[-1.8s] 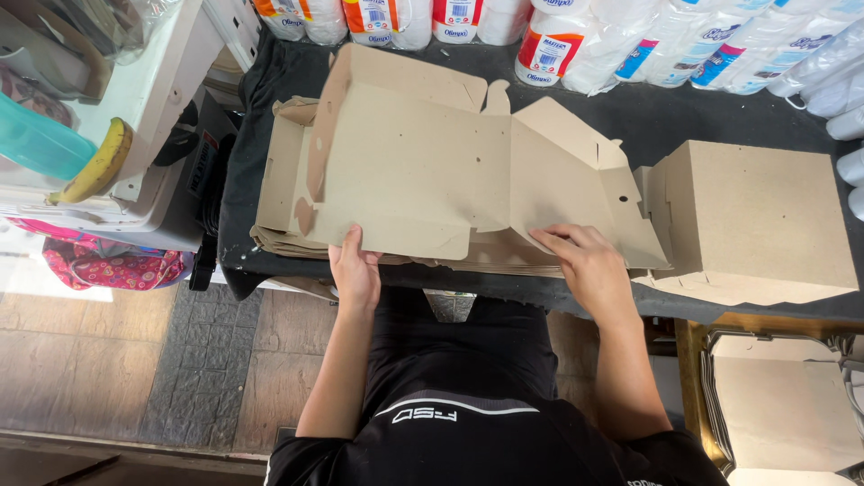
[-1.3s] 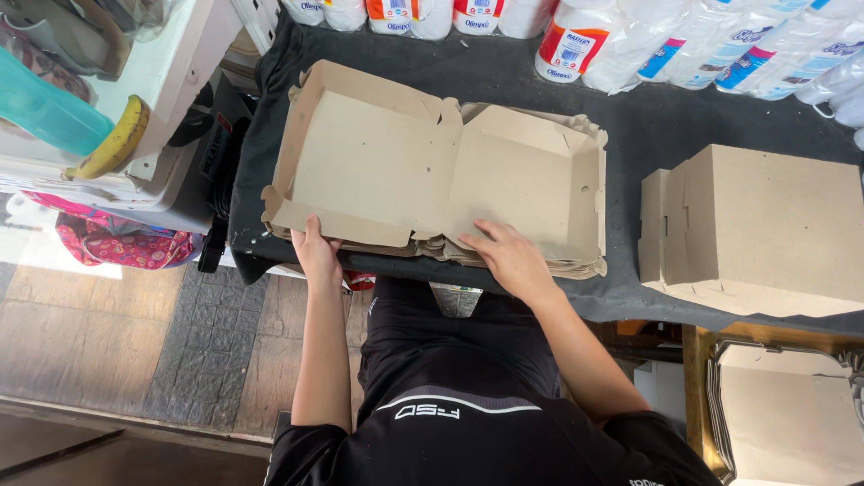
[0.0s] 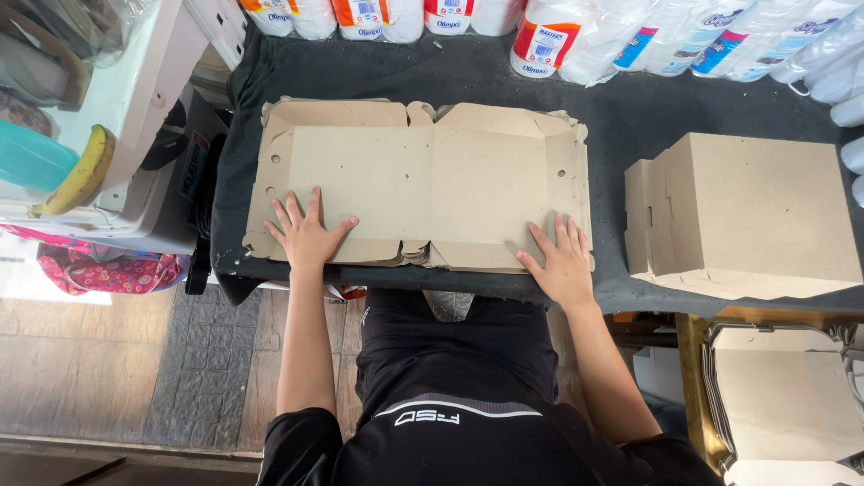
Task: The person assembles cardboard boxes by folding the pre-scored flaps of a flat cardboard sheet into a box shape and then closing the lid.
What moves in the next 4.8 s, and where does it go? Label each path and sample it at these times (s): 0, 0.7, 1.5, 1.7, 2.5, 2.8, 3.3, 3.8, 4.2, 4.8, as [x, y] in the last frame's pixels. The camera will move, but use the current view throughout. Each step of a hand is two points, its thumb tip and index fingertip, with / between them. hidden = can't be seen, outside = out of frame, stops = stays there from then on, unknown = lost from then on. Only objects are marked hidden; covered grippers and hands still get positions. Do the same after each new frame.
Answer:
brown cardboard clamshell box: [763, 209] [763, 209] [763, 209] [763, 209] [751, 220] [719, 206] [611, 153] [570, 148] [539, 128] [468, 152]
left hand: [355, 218]/[316, 190] [362, 216]/[351, 194] [640, 281]/[662, 257] [672, 284]/[727, 248] [689, 274]/[718, 246] [652, 273]/[661, 224] [561, 251]/[531, 206] [526, 256]/[484, 209] [478, 235]/[428, 186] [389, 205]/[347, 173]
right hand: [516, 254]/[531, 227] [542, 250]/[547, 231] [647, 290]/[655, 279] [644, 295]/[654, 285] [642, 284]/[653, 273] [627, 260]/[686, 240] [546, 241]/[611, 195] [506, 243]/[561, 198] [563, 235]/[620, 197] [583, 200]/[630, 167]

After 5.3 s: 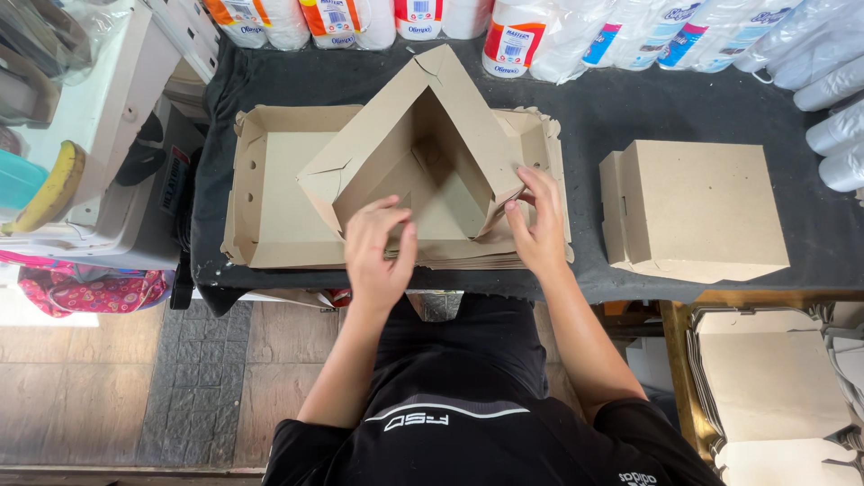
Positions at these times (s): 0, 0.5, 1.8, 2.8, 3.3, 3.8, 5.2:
brown cardboard clamshell box: [419, 151] [414, 152] [417, 152] [412, 144] [404, 142] [405, 148] [429, 167]
left hand: [411, 224]/[411, 211] [494, 216]/[494, 207] [488, 205]/[494, 205] [489, 234]/[496, 216] [494, 231]/[499, 216] [510, 224]/[515, 194] [435, 240]/[435, 229]
right hand: [512, 200]/[520, 169] [514, 205]/[521, 174] [464, 240]/[518, 185] [478, 240]/[519, 199] [479, 241]/[525, 193] [497, 245]/[514, 215] [463, 247]/[501, 208]

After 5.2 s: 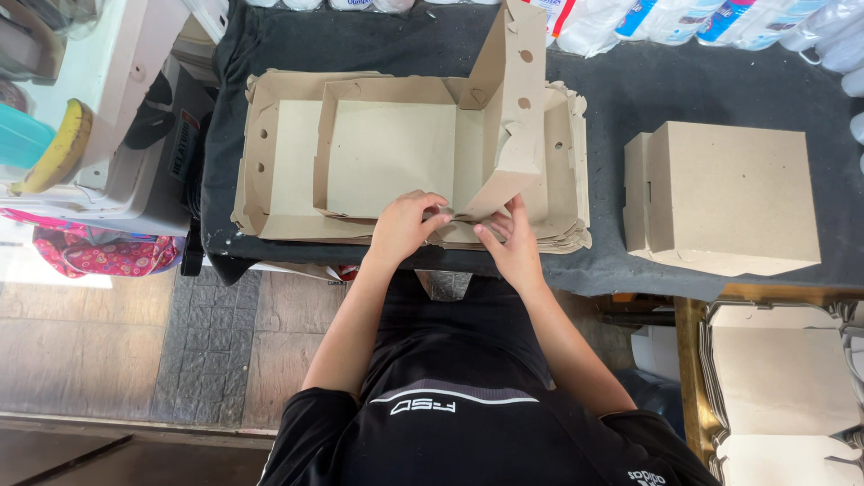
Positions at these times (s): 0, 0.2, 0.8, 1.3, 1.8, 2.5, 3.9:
brown cardboard clamshell box: [445, 142] [447, 141] [448, 141] [460, 141] [470, 147] stops
left hand: [447, 219]/[447, 207] [452, 218]/[458, 204] [463, 209]/[469, 209] [464, 209]/[477, 212] [472, 107]/[469, 75] [478, 95]/[475, 88] [459, 122]/[459, 105]
right hand: [476, 228]/[517, 188] [476, 222]/[514, 187] [471, 227]/[504, 194] [479, 215]/[522, 186] [488, 221]/[508, 196] [480, 230]/[496, 204] [573, 218]/[613, 195]

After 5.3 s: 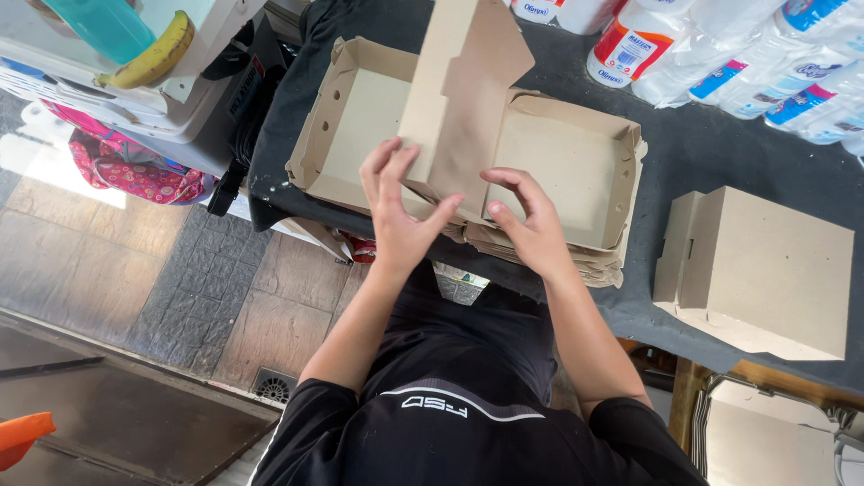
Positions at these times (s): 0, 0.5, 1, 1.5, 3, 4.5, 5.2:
brown cardboard clamshell box: [493, 142] [506, 140] [511, 139] [504, 128] [487, 144] [486, 146] [464, 141]
left hand: [461, 195]/[413, 145] [487, 209]/[459, 165] [489, 216]/[462, 171] [482, 226]/[445, 186] [412, 195]/[394, 167] [397, 158]/[400, 129] [315, 113]/[331, 105]
right hand: [487, 204]/[486, 173] [462, 215]/[472, 204] [470, 221]/[473, 209] [482, 165]/[480, 142] [507, 39]/[499, 35] [494, 40]/[484, 16] [464, 79]/[458, 26]

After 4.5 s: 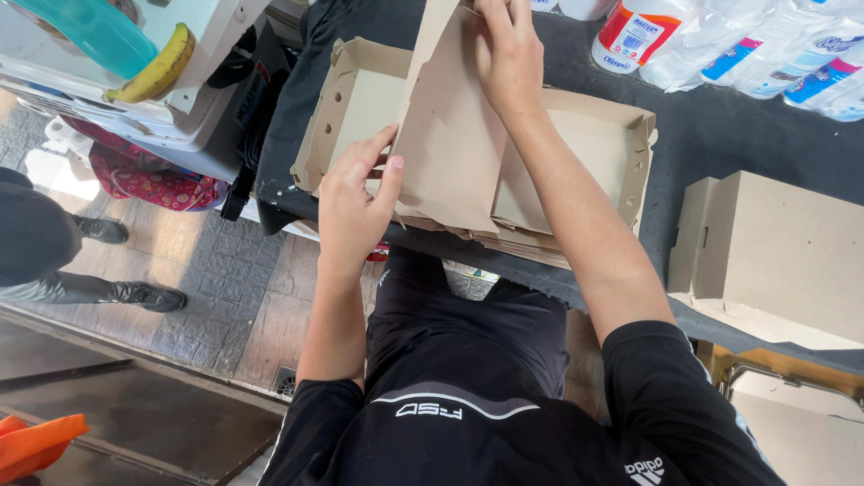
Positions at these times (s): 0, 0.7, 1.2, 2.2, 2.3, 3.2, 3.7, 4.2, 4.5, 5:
brown cardboard clamshell box: [486, 142] [465, 137] [477, 143] stops
brown cardboard clamshell box: [794, 257] [794, 257] [794, 257] [794, 257] [794, 257] [814, 256] [794, 244] [800, 214] [773, 159] [587, 114]
left hand: [395, 159]/[397, 129] [315, 117]/[331, 108] [367, 135]/[357, 114] [550, 163]/[549, 110] [550, 164]/[548, 112] [651, 222]/[664, 202] [641, 231]/[660, 207] [610, 226]/[628, 199] [613, 221]/[646, 169] [565, 166]/[590, 122]
right hand: [491, 33]/[479, 9] [463, 74]/[453, 21] [473, 162]/[466, 129] [585, 240]/[596, 215] [583, 248]/[594, 221] [686, 293]/[744, 266] [691, 295]/[739, 272] [717, 275]/[786, 262] [706, 236]/[804, 228] [602, 220]/[676, 175]

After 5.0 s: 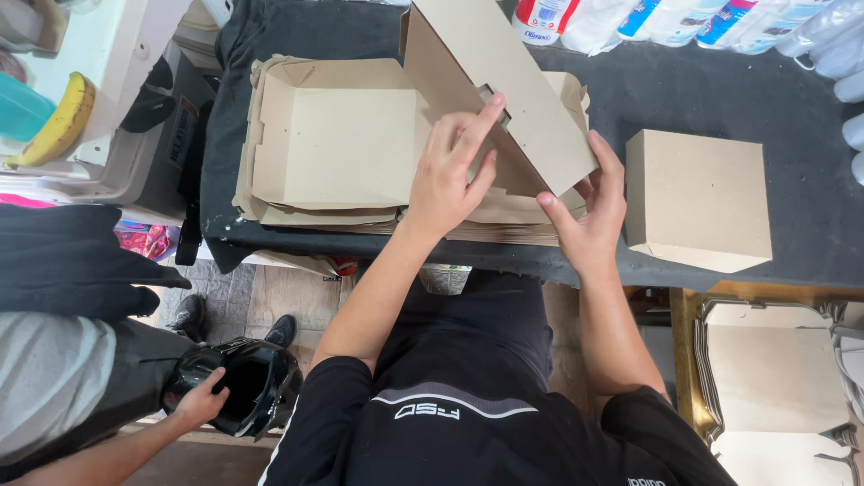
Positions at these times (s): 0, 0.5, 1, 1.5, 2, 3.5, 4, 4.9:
brown cardboard clamshell box: [497, 94] [450, 122] [471, 112] [462, 111] [440, 123] [436, 127] [439, 126] [432, 130]
left hand: [491, 149]/[500, 102] [446, 149]/[455, 109] [421, 153]/[413, 114] [313, 140]/[316, 116] [367, 153]/[364, 138] [527, 181]/[534, 171] [522, 39]/[530, 30] [558, 124]/[548, 132]
right hand: [536, 195]/[595, 137] [519, 173]/[518, 136] [563, 139]/[571, 107] [624, 144]/[629, 122] [585, 164]/[590, 134] [561, 192]/[568, 156] [553, 211]/[567, 175] [555, 206]/[570, 174]

